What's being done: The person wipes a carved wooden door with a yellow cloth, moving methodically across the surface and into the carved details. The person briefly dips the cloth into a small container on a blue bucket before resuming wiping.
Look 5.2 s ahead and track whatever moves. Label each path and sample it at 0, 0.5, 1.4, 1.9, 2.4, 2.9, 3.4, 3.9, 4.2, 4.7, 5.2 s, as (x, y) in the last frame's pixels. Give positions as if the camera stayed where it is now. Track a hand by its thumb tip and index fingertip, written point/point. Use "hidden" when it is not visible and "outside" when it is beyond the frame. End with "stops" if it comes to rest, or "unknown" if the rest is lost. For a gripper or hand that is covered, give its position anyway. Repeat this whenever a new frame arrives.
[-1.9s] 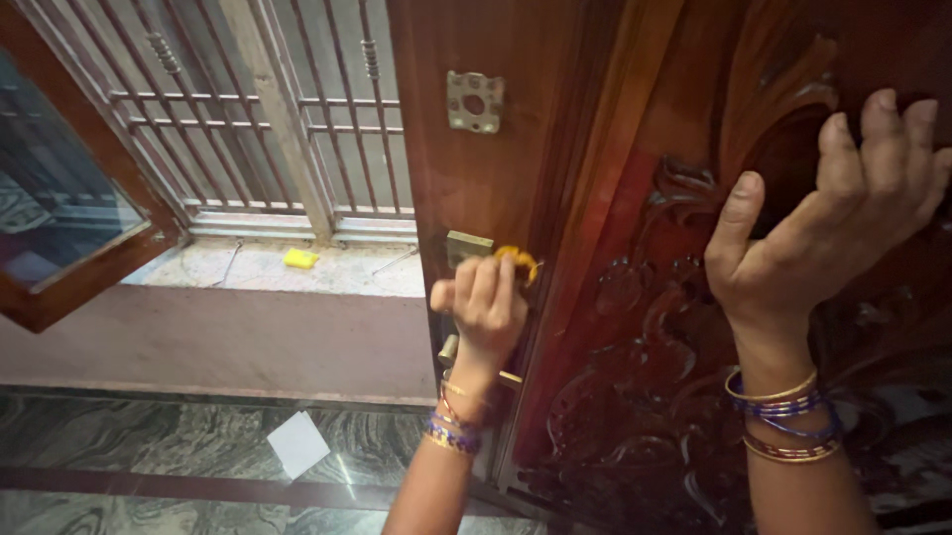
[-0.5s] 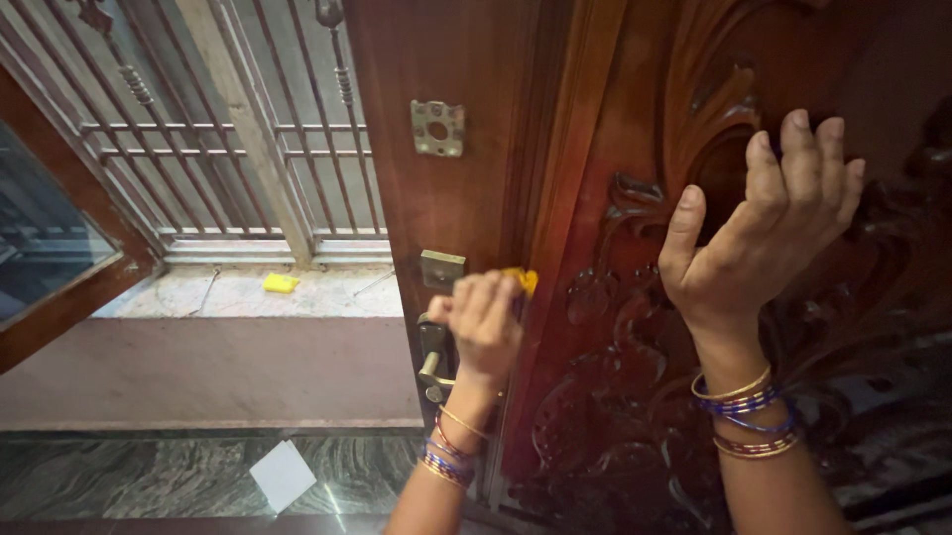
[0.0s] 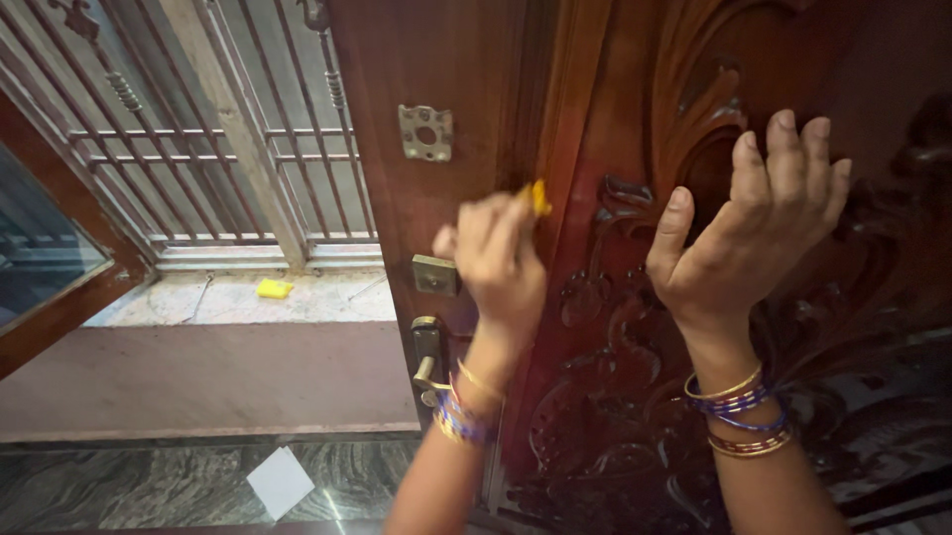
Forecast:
small yellow-orange cloth: (535, 198) (528, 239) (509, 367) (525, 333) (507, 323) (510, 315) (513, 295) (515, 225) (533, 170) (588, 13) (576, 111)
left hand: (526, 214)/(525, 206) (516, 251)/(522, 247) (502, 383)/(504, 372) (494, 373)/(487, 350) (497, 327)/(478, 292) (491, 326)/(477, 292) (502, 328)/(476, 293) (510, 332)/(473, 292) stops
right hand: (682, 192)/(744, 134) (682, 195)/(743, 133) (667, 242)/(704, 204) (538, 360)/(535, 325) (521, 337)/(510, 314) (529, 329)/(514, 310) (532, 300)/(517, 281) (541, 238)/(531, 216) (549, 170)/(547, 159) (612, 110)/(620, 44) (611, 122)/(603, 94)

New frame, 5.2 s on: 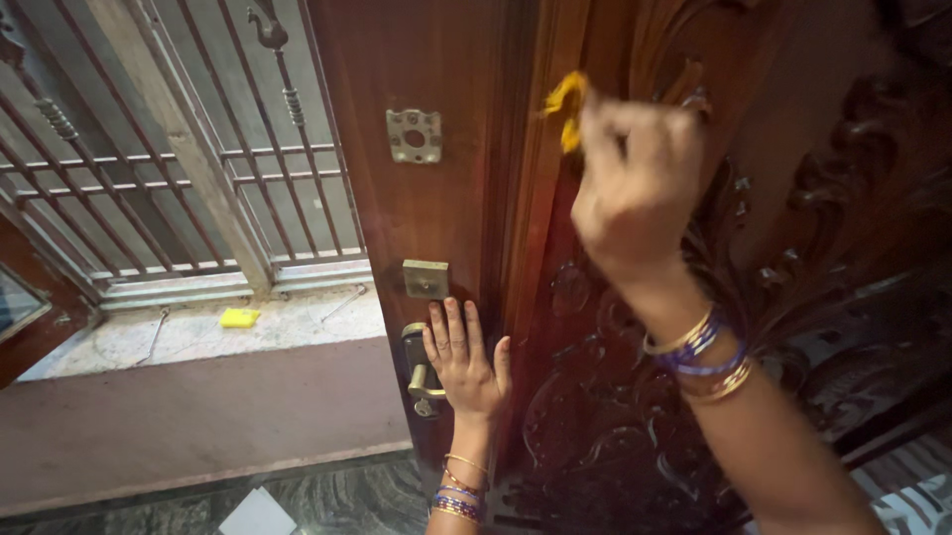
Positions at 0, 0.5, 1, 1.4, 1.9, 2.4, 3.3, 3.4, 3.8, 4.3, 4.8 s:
small yellow-orange cloth: (568, 107) (557, 218) (544, 331) (552, 283) (536, 377) (538, 346) (533, 360) (533, 375) (591, 337) (581, 341) (592, 343)
left hand: (504, 338)/(467, 303) (504, 339)/(468, 303) (499, 342)/(469, 305) (496, 340)/(469, 304) (497, 343)/(471, 305) (495, 340)/(470, 304) (496, 342)/(469, 306) (496, 344)/(470, 306) (525, 345)/(468, 307) stops
right hand: (604, 116)/(595, 89) (560, 247)/(562, 228) (552, 338)/(548, 317) (547, 296)/(552, 277) (546, 390)/(538, 373) (539, 362)/(540, 348) (537, 380)/(537, 367) (538, 397)/(537, 384) (583, 358)/(591, 353) (572, 357)/(581, 350) (581, 365)/(589, 363)

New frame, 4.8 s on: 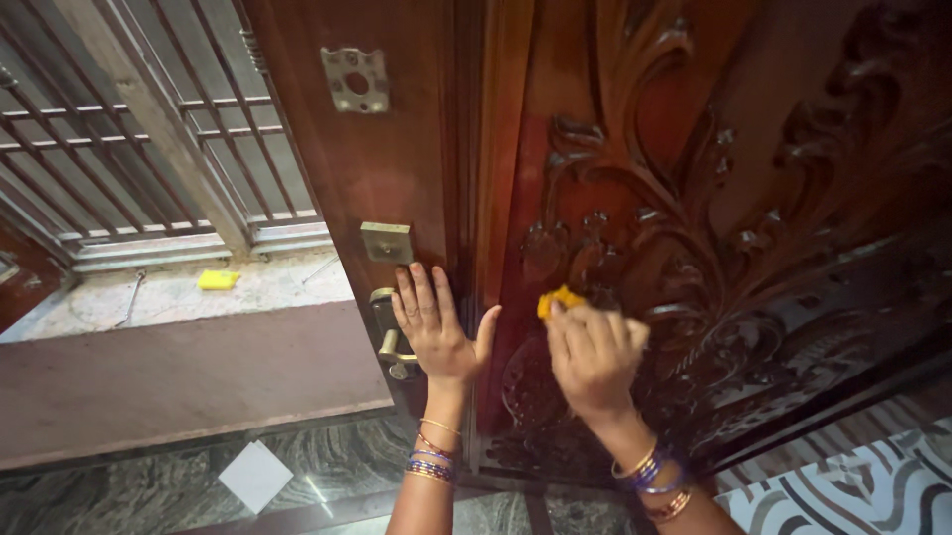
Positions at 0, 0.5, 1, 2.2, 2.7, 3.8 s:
small yellow-orange cloth: (559, 302) (558, 295) (563, 282) (508, 354) (542, 305) (503, 392)
right hand: (548, 324)/(556, 322) (551, 310)/(559, 308) (553, 301)/(561, 302) (504, 378)/(500, 365) (530, 326)/(535, 312) (510, 401)/(506, 393)

